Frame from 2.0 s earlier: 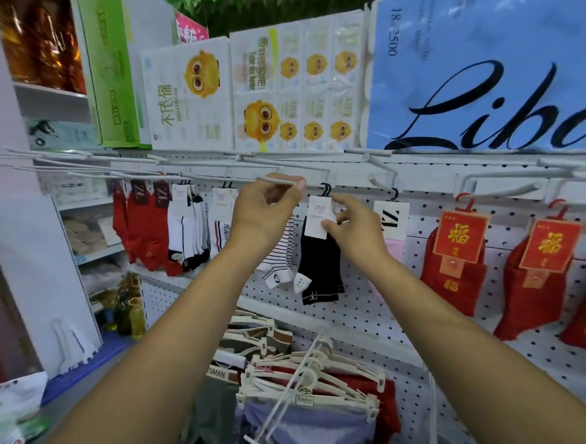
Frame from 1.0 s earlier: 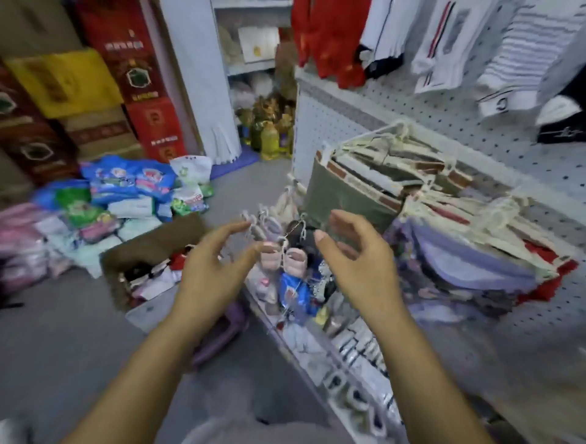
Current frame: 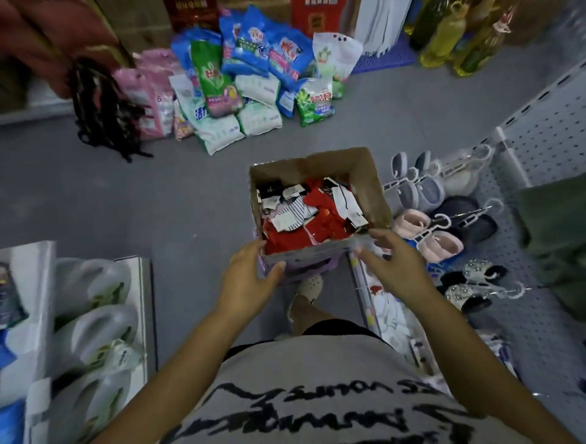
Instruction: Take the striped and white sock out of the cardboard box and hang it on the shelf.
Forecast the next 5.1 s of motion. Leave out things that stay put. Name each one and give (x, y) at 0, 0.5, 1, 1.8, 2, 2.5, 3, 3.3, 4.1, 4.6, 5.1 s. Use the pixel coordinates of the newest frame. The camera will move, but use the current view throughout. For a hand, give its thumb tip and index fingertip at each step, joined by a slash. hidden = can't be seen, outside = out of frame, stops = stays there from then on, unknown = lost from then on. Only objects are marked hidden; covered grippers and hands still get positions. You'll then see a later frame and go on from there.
black-and-white striped sock: (292, 214) (292, 214) (293, 210) (295, 209) (304, 206) (297, 206) (294, 202) (297, 183) (316, 209) (502, 390) outside
white sock with black line and cuff: (346, 203) (346, 203) (346, 203) (346, 203) (346, 203) (345, 203) (343, 196) (333, 194) (358, 245) outside outside
left hand: (284, 264)/(267, 243) (265, 213)/(259, 220) (256, 219)/(261, 219) (275, 203)/(268, 211) (279, 200)/(282, 207) (282, 204)/(285, 210) (285, 197)/(285, 201) (284, 179)/(283, 183) (326, 164)/(327, 175) (576, 361)/(572, 375) outside
right hand: (358, 248)/(366, 232) (314, 208)/(319, 210) (280, 214)/(280, 223) (290, 213)/(286, 219) (301, 210)/(301, 220) (334, 220)/(353, 215) (344, 194)/(344, 195) (330, 198)/(336, 188) (373, 244)/(388, 247) outside outside

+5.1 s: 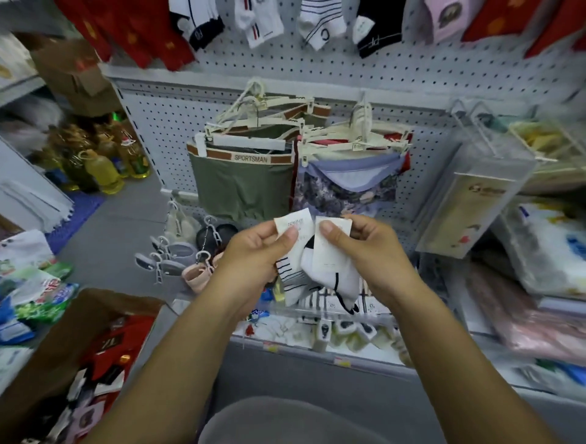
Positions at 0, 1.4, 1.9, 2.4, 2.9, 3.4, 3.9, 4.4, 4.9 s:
black-and-white striped sock: (293, 259) (289, 102) (151, 7) (138, 6) (163, 0) (273, 10) outside outside outside
white sock with black line and cuff: (330, 263) (361, 106) (212, 5) outside outside stops
left hand: (296, 230)/(302, 223) (263, 7)/(276, 23) outside outside outside outside outside outside outside
right hand: (324, 225)/(322, 228) outside/(357, 17) outside outside outside outside outside outside outside

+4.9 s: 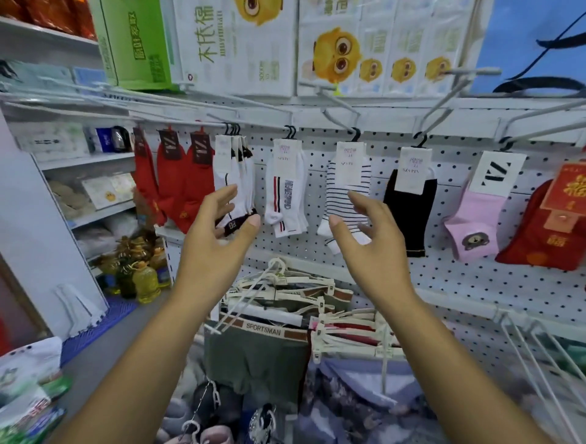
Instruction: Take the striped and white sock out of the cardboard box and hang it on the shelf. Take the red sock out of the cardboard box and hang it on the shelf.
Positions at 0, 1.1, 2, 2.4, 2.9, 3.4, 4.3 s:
left hand: (255, 213)/(236, 182) outside outside outside outside outside outside
right hand: (335, 216)/(346, 192) outside outside outside outside outside outside

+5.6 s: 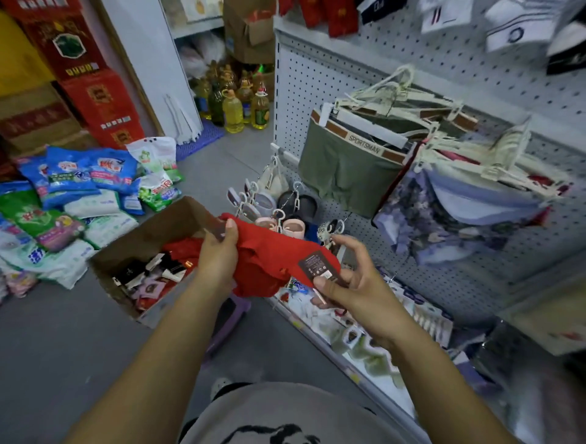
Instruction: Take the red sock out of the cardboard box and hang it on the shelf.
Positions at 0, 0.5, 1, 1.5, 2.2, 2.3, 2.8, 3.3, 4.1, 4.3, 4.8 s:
red sock with small gold mark: (247, 259) (299, 268) (311, 221) (262, 63) (256, 42) (258, 35) (278, 13) outside outside outside outside
red sock with small gold mark: (295, 257) (399, 322) (412, 228) (322, 28) (281, 22) (286, 33) outside outside outside stops
left hand: (231, 218)/(234, 224) (280, 238)/(290, 234) (309, 164)/(317, 160) outside outside outside outside outside outside outside outside
right hand: (316, 282)/(324, 245) (376, 276)/(368, 269) (400, 162)/(392, 179) outside (326, 5)/(325, 24) (331, 8)/(327, 35) outside outside outside outside outside

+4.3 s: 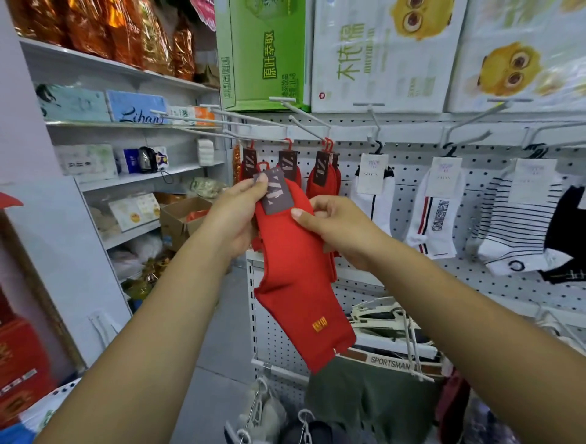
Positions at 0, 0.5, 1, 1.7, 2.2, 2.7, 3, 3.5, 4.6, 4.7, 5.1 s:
red sock with small gold mark: (298, 270) (311, 236) (322, 210) (326, 213) (336, 246) stops
left hand: (268, 178)/(277, 181) (293, 164)/(287, 168) (308, 128)/(307, 133) (305, 147)/(306, 141) (339, 310)/(324, 287) outside outside outside outside outside outside
right hand: (292, 208)/(295, 218) (318, 180)/(317, 190) (333, 167)/(333, 175) (331, 187)/(341, 188) (389, 295)/(383, 277) outside outside outside outside outside outside

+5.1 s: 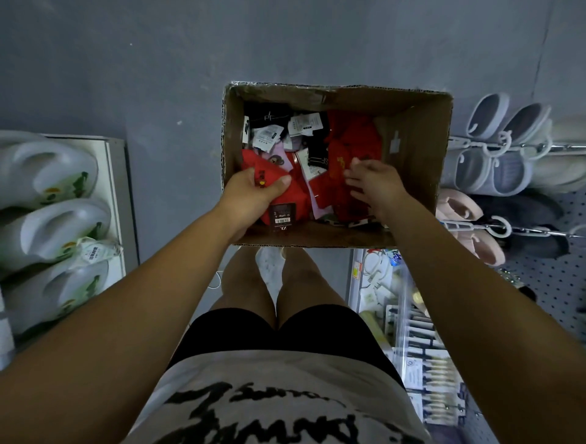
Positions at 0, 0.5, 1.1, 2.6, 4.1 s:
red sock with black and gold print: (277, 188) (276, 186) (274, 188) outside hidden
red sock with large gold emblem: (348, 169) (351, 176) (349, 175) outside hidden
left hand: (289, 179)/(286, 175) (285, 193)/(275, 176) (280, 182)/(270, 171) outside unknown
right hand: (352, 161)/(348, 167) (338, 200)/(352, 189) (347, 210)/(363, 203) outside unknown

